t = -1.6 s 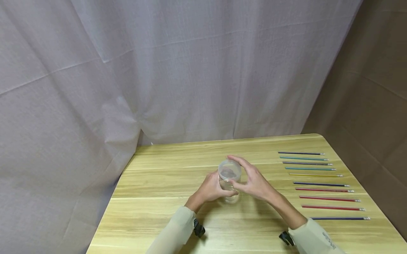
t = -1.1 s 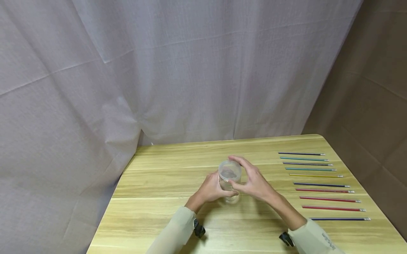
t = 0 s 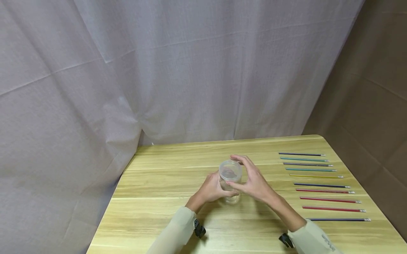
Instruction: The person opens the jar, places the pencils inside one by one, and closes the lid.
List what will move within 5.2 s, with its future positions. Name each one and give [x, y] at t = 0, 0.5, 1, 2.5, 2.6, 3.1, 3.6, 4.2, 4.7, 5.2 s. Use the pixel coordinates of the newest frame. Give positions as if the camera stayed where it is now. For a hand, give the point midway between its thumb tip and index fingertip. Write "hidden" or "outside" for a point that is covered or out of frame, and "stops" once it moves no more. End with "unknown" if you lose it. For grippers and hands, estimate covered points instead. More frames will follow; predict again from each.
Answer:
translucent round jar lid: [230, 170] [231, 170] [242, 162] [271, 221] stops
right hand: [235, 169] [236, 169] [248, 161] [274, 218] [274, 219] [282, 211] [313, 213] [313, 217] stops

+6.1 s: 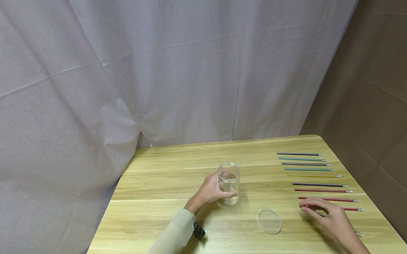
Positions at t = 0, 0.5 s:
dark blue pencil: [329, 219] [312, 202]
right hand: [307, 206] [297, 193]

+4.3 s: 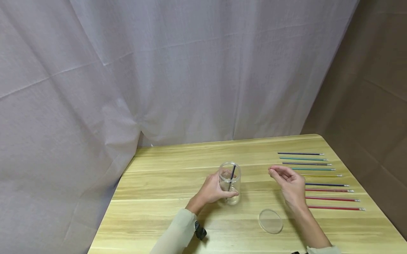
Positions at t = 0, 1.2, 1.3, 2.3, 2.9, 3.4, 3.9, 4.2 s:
red pencil: [333, 208] [333, 208] [333, 208] [334, 209] [334, 209] [332, 210] [323, 204] hidden
right hand: [276, 169] [311, 200] [310, 201] [308, 207] [308, 207] [306, 201] [306, 194] [306, 188]

